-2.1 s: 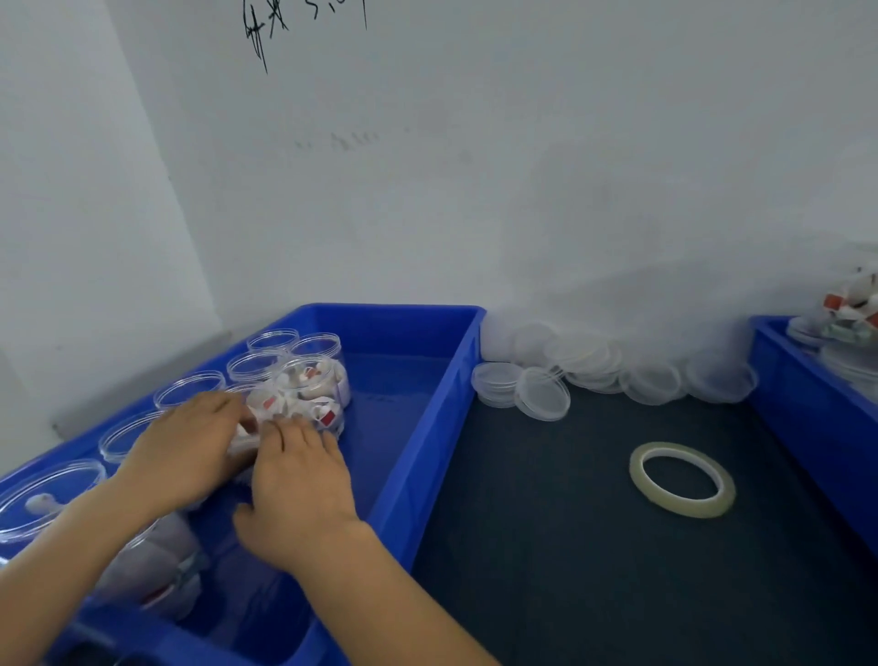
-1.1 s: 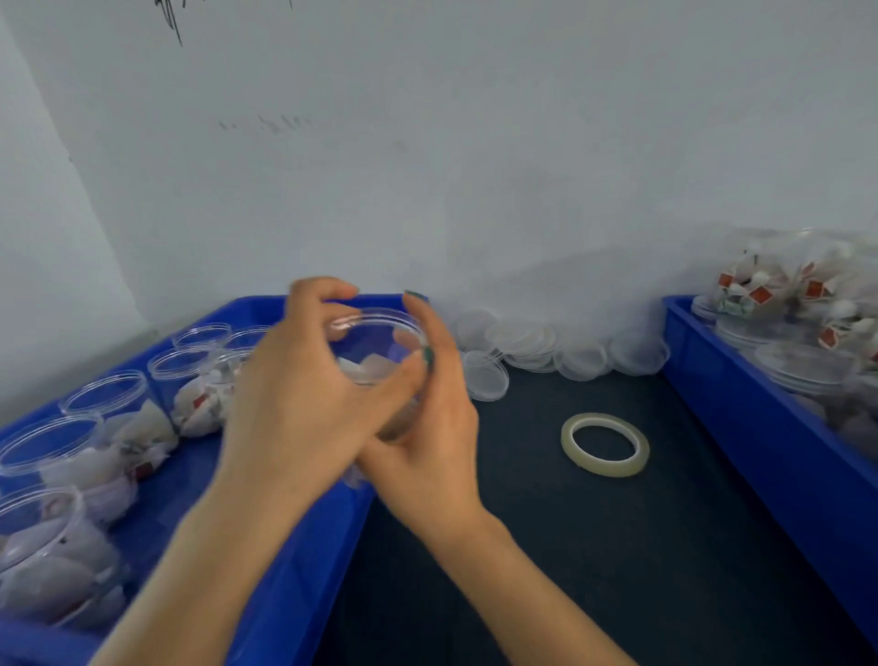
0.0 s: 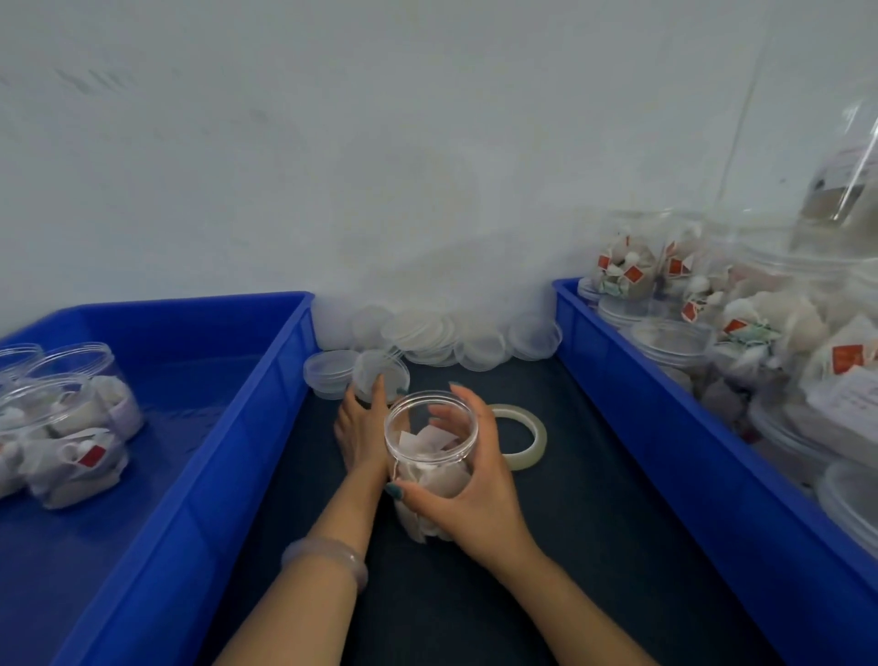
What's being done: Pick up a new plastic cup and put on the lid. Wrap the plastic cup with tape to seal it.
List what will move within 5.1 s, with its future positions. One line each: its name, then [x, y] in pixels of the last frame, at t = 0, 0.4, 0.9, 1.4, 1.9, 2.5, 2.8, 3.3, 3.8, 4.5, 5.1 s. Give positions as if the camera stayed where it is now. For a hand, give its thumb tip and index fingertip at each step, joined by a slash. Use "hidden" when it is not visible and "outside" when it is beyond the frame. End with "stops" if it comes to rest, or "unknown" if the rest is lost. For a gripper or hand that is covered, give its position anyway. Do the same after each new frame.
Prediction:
clear plastic cup of tea bags: [432, 464] [431, 466] [430, 466] [440, 477] [446, 465] [441, 492] [444, 479] [430, 462] [434, 482] [442, 492] [442, 492]
translucent round plastic lid: [380, 373] [368, 402] [392, 392] [437, 419] [444, 411] [410, 416] [411, 410] [399, 405] [430, 426] [439, 437] [439, 437]
translucent round plastic lid: hidden [373, 425] [356, 439] stops
roll of clear tape: [510, 435] [510, 435] [510, 435] [510, 435] [510, 435] [510, 435] [510, 435] [510, 435] [510, 435] [487, 370] [485, 375]
left hand: [405, 409]/[371, 372] [357, 404]/[342, 389] [382, 374]/[371, 350] [477, 445]/[454, 402] [486, 428]/[473, 373] [439, 401]/[453, 377] [402, 400]/[427, 357] [436, 397]/[422, 368] [472, 453]/[448, 382] [465, 408]/[445, 338] [439, 391]/[433, 380]
right hand: [391, 488]/[450, 386] [393, 501]/[448, 394] [407, 529]/[431, 426] [409, 517]/[431, 428] [407, 518]/[434, 421] [450, 468]/[417, 452] [456, 453]/[416, 443] [407, 504]/[442, 401] [519, 423]/[519, 392] [494, 421]/[494, 410] [478, 433]/[485, 411]

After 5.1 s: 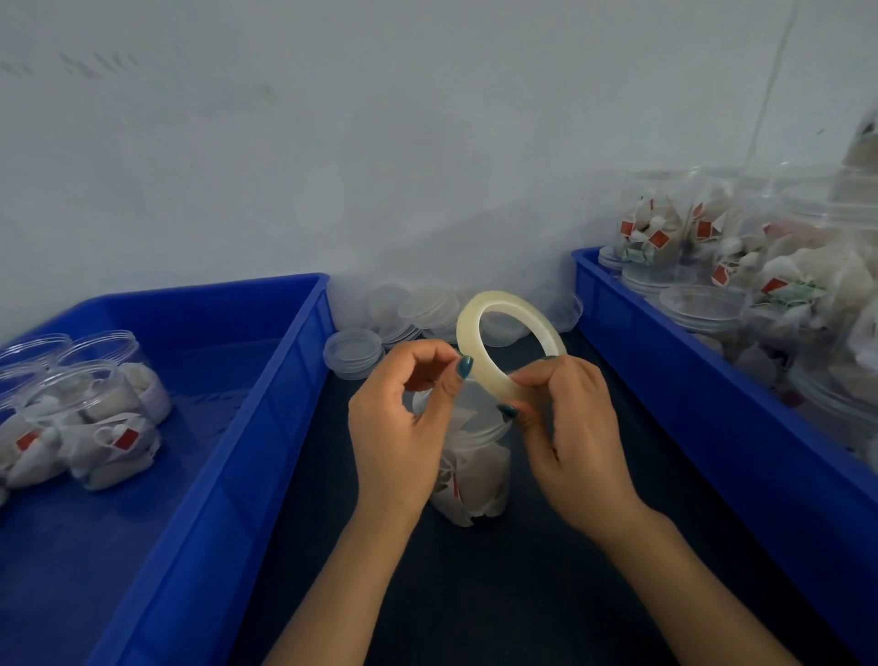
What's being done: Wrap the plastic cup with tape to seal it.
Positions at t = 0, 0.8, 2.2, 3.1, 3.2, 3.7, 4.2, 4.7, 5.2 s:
translucent round plastic lid: [466, 411] [466, 411] [466, 411] [466, 411] [466, 411] [477, 401] [485, 411] [478, 412] [479, 417]
roll of clear tape: [510, 346] [548, 334] [572, 370] [565, 360] [564, 361] [558, 369] [555, 373] stops
left hand: [465, 362]/[458, 352] [491, 381]/[469, 386] [428, 462]/[424, 416] [413, 429]/[425, 409] [403, 435]/[428, 411] [565, 420]/[477, 345] [544, 457]/[499, 366] [509, 449]/[505, 383] [501, 457]/[509, 390]
right hand: [505, 405]/[512, 382] [527, 381]/[534, 374] [539, 402]/[590, 412] [538, 390]/[573, 400] [537, 391]/[570, 400] [548, 390]/[561, 402] [537, 394]/[567, 407] [526, 403]/[552, 415] [538, 402]/[560, 409]

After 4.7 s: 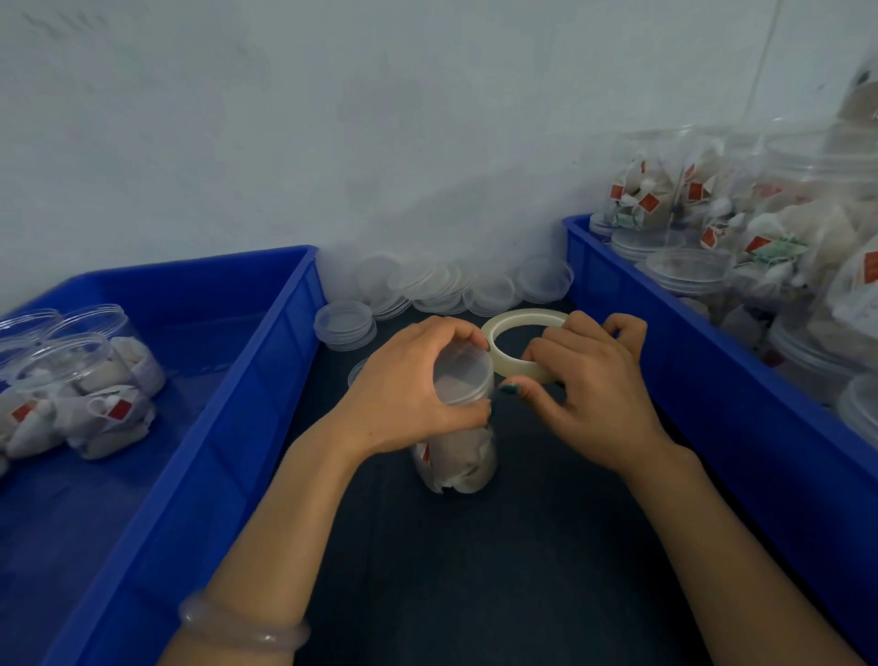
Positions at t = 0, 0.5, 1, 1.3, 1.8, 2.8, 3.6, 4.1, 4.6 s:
roll of clear tape: [532, 345] [534, 342] [536, 368] [528, 336] [539, 335] [531, 336] [530, 364] [531, 388] [529, 337]
left hand: [490, 409]/[487, 346] [482, 417]/[491, 353] [515, 391]/[493, 353] [500, 402]/[482, 327] [484, 407]/[486, 328] [482, 410]/[493, 353] [497, 404]/[475, 337] [491, 405]/[484, 344] [498, 392]/[488, 350]
right hand: [506, 364]/[534, 377] [519, 364]/[541, 371] [518, 370]/[536, 377] [533, 353]/[531, 373] [524, 361]/[545, 365] [520, 362]/[542, 362] [497, 367]/[525, 382] [496, 385]/[516, 396] [518, 360]/[531, 375]

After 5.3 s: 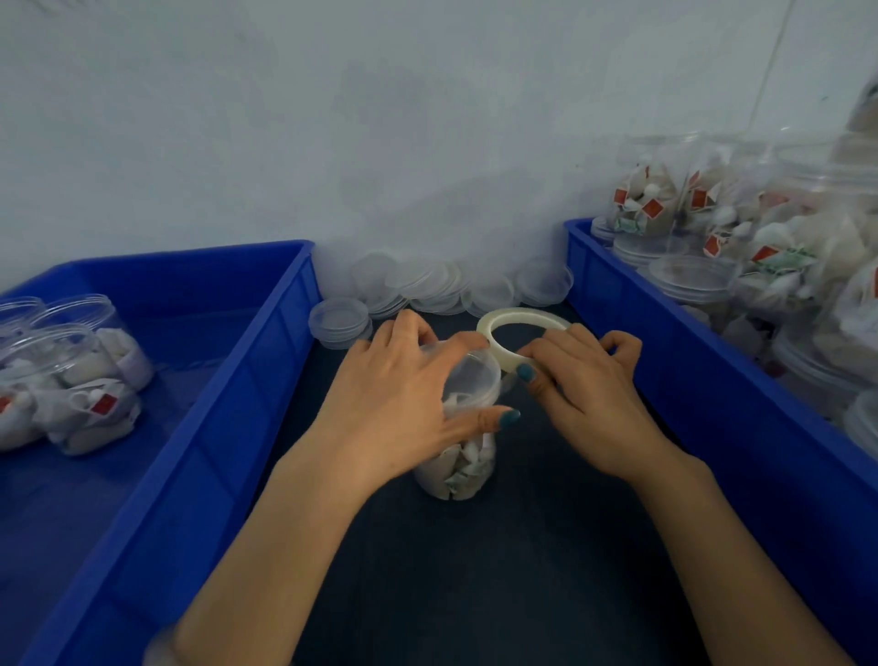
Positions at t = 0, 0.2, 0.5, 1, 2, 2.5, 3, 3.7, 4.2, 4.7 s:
clear plastic cup of tea bags: [457, 433] [453, 430] [450, 424] [453, 427] [453, 430] [453, 431] [455, 433] [455, 430] [470, 445] [470, 443]
translucent round plastic lid: [464, 376] [458, 374] [456, 370] [460, 366] [463, 373] [461, 373] [464, 372] [465, 368] [482, 382] [472, 371]
roll of clear tape: [527, 341] [521, 346] [530, 350] [528, 340] [524, 330] [524, 330] [518, 347] [520, 326] [525, 357] [549, 389]
left hand: [516, 409]/[485, 333] [484, 405]/[486, 333] [482, 410]/[498, 343] [508, 384]/[478, 330] [502, 389]/[474, 338] [528, 399]/[473, 347] [502, 387]/[475, 352] [503, 375]/[473, 343] [523, 397]/[500, 358] [505, 339]/[489, 347]
right hand: [526, 363]/[515, 378] [525, 368]/[513, 382] [514, 370]/[522, 382] [530, 359]/[521, 377] [513, 363]/[514, 369] [516, 365]/[510, 365] [524, 363]/[510, 372] [513, 361]/[511, 356] [524, 363]/[527, 381] [526, 374]/[501, 350]

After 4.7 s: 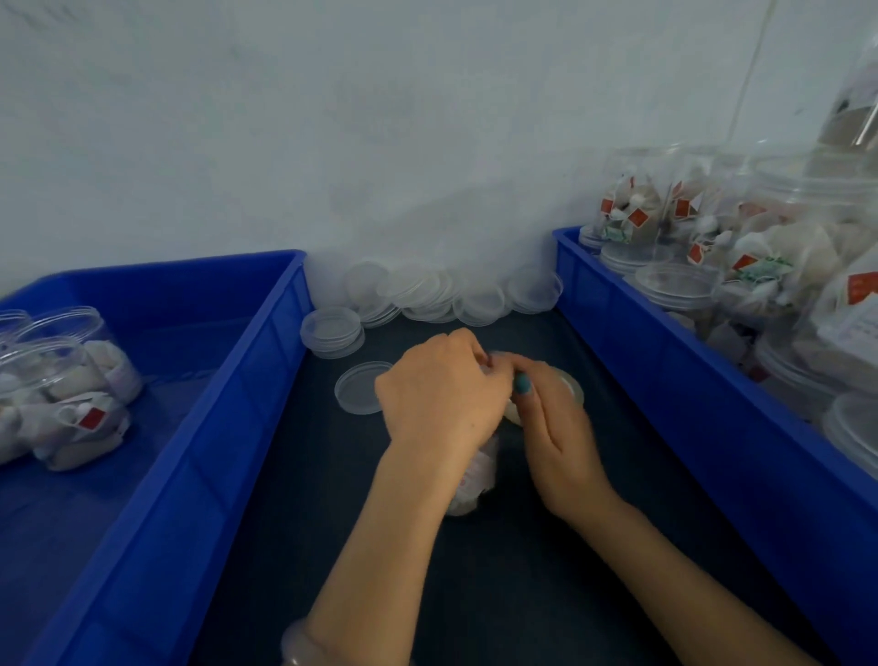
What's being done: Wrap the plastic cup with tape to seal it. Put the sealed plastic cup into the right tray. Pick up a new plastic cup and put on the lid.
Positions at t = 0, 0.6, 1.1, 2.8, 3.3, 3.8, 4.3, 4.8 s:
clear plastic cup of tea bags: [464, 450] [455, 422] hidden hidden hidden hidden hidden hidden
clear plastic cup of tea bags: [64, 406] [64, 406] [64, 406] [64, 406] [64, 406] [64, 406] [69, 408] [87, 439]
left hand: [496, 347]/[481, 355] [408, 375]/[450, 367] [448, 424]/[469, 406] [434, 410]/[447, 391] unknown
right hand: [518, 381]/[492, 358] [430, 436]/[481, 326] unknown

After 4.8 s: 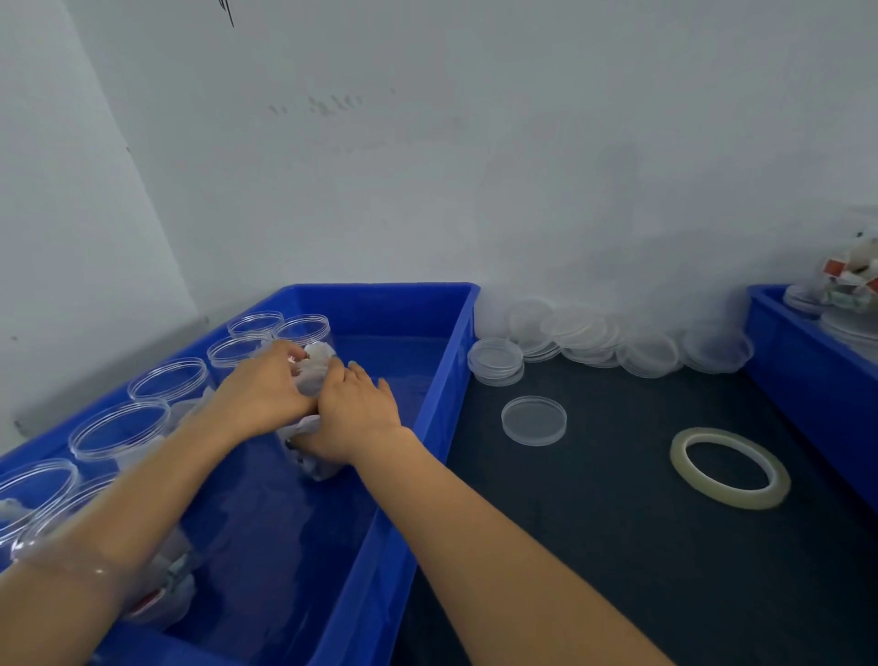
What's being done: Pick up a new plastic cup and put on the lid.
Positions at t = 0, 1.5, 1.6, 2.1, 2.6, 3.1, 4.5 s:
translucent round plastic lid: [534, 420] [547, 419] [554, 412] [615, 399] [658, 413] [658, 417] [641, 416]
clear plastic cup of tea bags: [313, 419] [619, 465] [620, 464] [621, 464] [624, 473] [639, 481] [616, 475]
left hand: [327, 400]/[301, 352] [570, 437]/[523, 385] [577, 445]/[542, 384] [636, 461]/[654, 322] [710, 437]/[694, 373] [706, 419]/[637, 386] [686, 453]/[660, 402]
right hand: [286, 434]/[334, 353] [597, 513]/[627, 420] [596, 512]/[626, 418] [595, 508]/[625, 419] [598, 500]/[624, 433] [600, 507]/[623, 431] [595, 499]/[612, 436]

